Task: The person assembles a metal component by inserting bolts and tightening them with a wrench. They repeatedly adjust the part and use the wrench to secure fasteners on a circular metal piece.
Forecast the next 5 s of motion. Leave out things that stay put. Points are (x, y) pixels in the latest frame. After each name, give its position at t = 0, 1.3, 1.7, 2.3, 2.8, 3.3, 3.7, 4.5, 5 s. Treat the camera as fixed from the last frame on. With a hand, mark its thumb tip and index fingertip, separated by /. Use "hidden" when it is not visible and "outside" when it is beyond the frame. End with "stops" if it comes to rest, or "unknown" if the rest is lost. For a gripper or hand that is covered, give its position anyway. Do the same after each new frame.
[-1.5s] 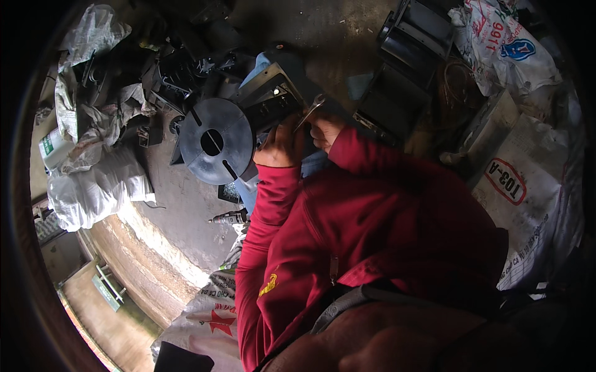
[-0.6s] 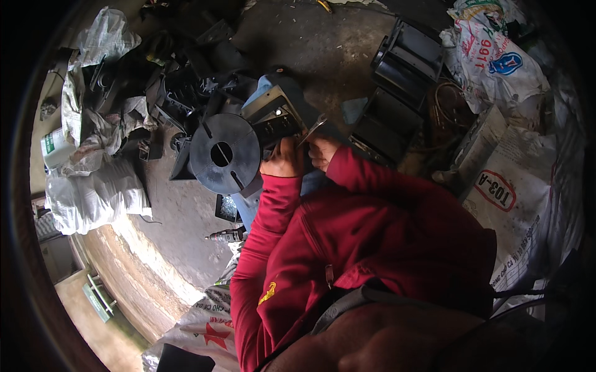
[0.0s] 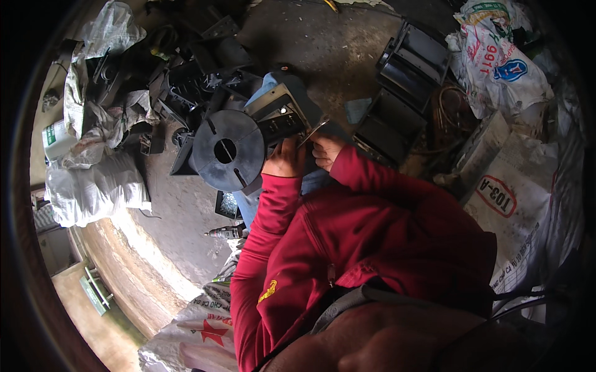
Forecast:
silver combination wrench: (308, 136) (308, 139) (308, 138) (312, 139) (313, 139) (314, 139) (312, 140) (298, 149) (301, 166)
left hand: (300, 144)/(298, 134) (301, 145)/(297, 135) (301, 146)/(297, 134) (306, 146)/(300, 137) (307, 145)/(301, 135) (306, 144)/(301, 134) (306, 145)/(300, 135) (294, 153)/(291, 140) (302, 162)/(303, 152)
right hand: (310, 131)/(319, 141) (309, 131)/(309, 140) (308, 130)/(312, 141) (315, 123)/(326, 145) (316, 126)/(325, 141) (317, 129)/(323, 142) (315, 132)/(327, 139) (314, 136)/(307, 146) (335, 111)/(313, 109)

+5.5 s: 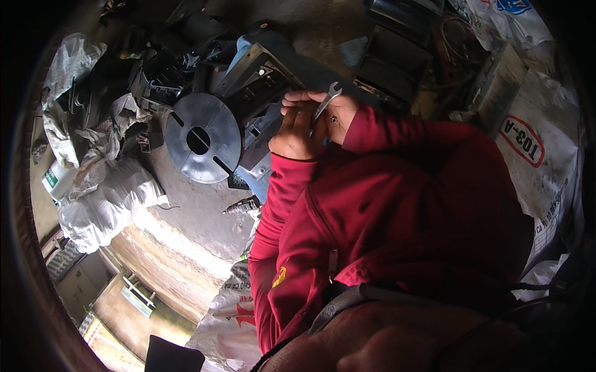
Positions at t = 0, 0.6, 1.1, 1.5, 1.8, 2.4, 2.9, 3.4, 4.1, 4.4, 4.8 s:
silver combination wrench: (318, 113) (328, 121) (295, 121) (278, 118) (280, 116) (284, 110) (290, 98) (291, 99) (302, 113) (297, 143) (317, 124)
silver hex bolt: (324, 104) (317, 142) hidden hidden hidden hidden hidden hidden hidden hidden hidden
left hand: (317, 117)/(311, 107) (328, 127)/(322, 119) (304, 125)/(295, 122) (279, 120)/(272, 106) (280, 118)/(273, 103) (286, 110)/(276, 101) (292, 103)/(283, 94) (291, 104)/(283, 95) (297, 116)/(293, 106) (305, 132)/(315, 139) (326, 119)/(337, 136)
right hand: (312, 90)/(288, 97) (318, 100)/(298, 106) (312, 117)/(307, 121) (304, 104)/(305, 110) (294, 100)/(301, 107) (302, 89)/(313, 106) (300, 88)/(295, 103) (298, 88)/(291, 103) (301, 89)/(303, 103) (302, 87)/(298, 101) (304, 85)/(315, 105)

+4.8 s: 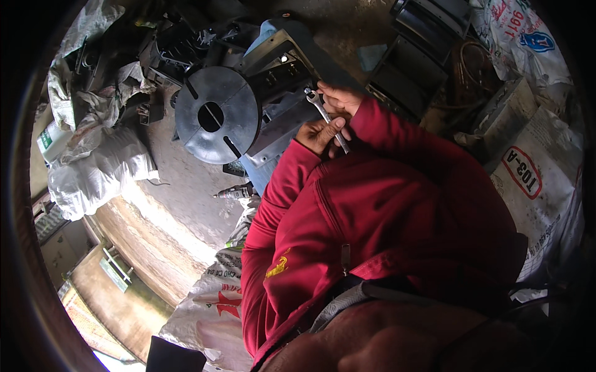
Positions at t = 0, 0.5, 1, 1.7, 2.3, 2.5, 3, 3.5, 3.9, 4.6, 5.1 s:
silver combination wrench: (329, 121) (307, 125) (326, 119) (312, 130) (312, 130) (309, 124) (294, 124) (294, 119) stops
left hand: (339, 118)/(346, 136) (315, 115)/(316, 139) (328, 113)/(339, 135) (312, 120)/(317, 140) (314, 124)/(320, 136) (310, 122)/(313, 111) (302, 103)/(307, 100) (310, 97)/(311, 98) (307, 102)/(308, 99) stops
right hand: (322, 80)/(329, 102) (323, 82)/(323, 95) (322, 81)/(316, 97) (320, 83)/(319, 93) (321, 82)/(325, 96) (320, 83)/(324, 96) (320, 83)/(324, 96) (322, 89)/(316, 89) (316, 95)/(313, 90) (319, 90)/(319, 88) (320, 88)/(320, 92)

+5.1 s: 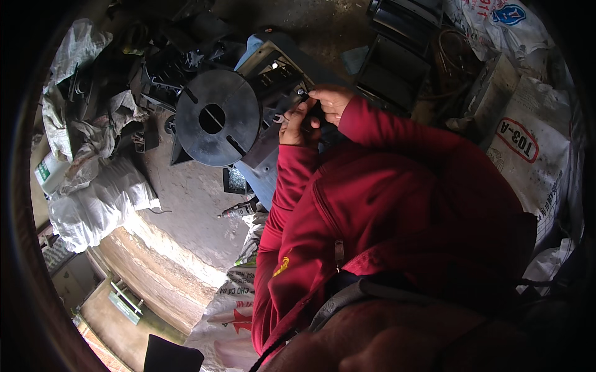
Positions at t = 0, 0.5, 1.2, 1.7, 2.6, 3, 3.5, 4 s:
black metal assembly with slotted disc: (250, 103) (248, 106) (247, 112) (245, 112) stops
silver combination wrench: (292, 123) (298, 129) (323, 125) (327, 121) (329, 115) (328, 115) (325, 118) (324, 119)
left hand: (300, 108)/(303, 103) (307, 116)/(311, 113) (331, 125)/(345, 133) (336, 119)/(349, 131) (334, 110)/(353, 125) (335, 112)/(350, 124) (334, 116)/(347, 128) (333, 118)/(345, 128)
right hand: (311, 92)/(312, 96) (310, 84)/(317, 93) (311, 86)/(313, 97) (312, 82)/(327, 98) (311, 85)/(309, 101) (310, 83)/(305, 98) (310, 83)/(305, 101) (310, 87)/(317, 100)

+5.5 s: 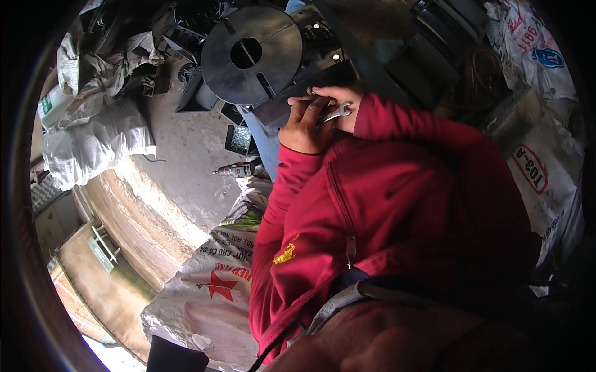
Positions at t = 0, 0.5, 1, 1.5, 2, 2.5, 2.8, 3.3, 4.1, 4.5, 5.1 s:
black metal assembly with slotted disc: (288, 60) (285, 60) (280, 61) (277, 66) (282, 61) (289, 58) (285, 53) (284, 55) (280, 58) (278, 59) (275, 60)
silver combination wrench: (327, 117) (266, 113) (280, 101) (286, 102) (286, 106) (282, 128) (279, 109) (274, 107) (276, 104) (274, 121) (267, 107)
left hand: (329, 117)/(324, 100) (280, 110)/(262, 98) (279, 97)/(274, 86) (280, 96)/(280, 81) (283, 99)/(281, 82) (286, 142)/(278, 126) (277, 126)/(268, 106) (276, 125)/(268, 105) (277, 122)/(267, 102) (272, 132)/(265, 115) (268, 124)/(263, 97)
right hand: (316, 91)/(309, 97) (314, 90)/(306, 91) (300, 79)/(305, 89) (303, 96)/(300, 86) (294, 86)/(291, 78) (293, 82)/(294, 76) (291, 82)/(292, 75) (291, 83)/(291, 76) (290, 85)/(291, 79) (325, 72)/(325, 19) (332, 70)/(311, 25)

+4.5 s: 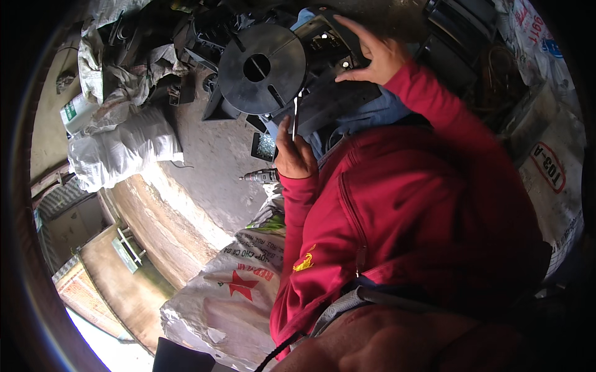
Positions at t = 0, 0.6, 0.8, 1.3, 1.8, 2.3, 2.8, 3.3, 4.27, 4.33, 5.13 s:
black metal assembly with slotted disc: (294, 68) (293, 69) (291, 72) (290, 71) (287, 72) stops
silver combination wrench: (294, 127) (286, 113) (295, 110) (287, 114) (294, 101) (291, 108) (282, 116) (277, 117) (282, 115) (283, 117) (289, 121)
left hand: (293, 138)/(285, 121) (288, 129)/(282, 105) (294, 128)/(289, 105) (289, 130)/(281, 110) (292, 126)/(286, 104) (290, 130)/(283, 109) (282, 131)/(274, 111) (283, 136)/(273, 118) (289, 135)/(277, 115) (288, 141)/(274, 123) (294, 130)/(282, 111)
right hand: (339, 79)/(334, 27) (348, 76)/(324, 33) (348, 77)/(321, 35) stops

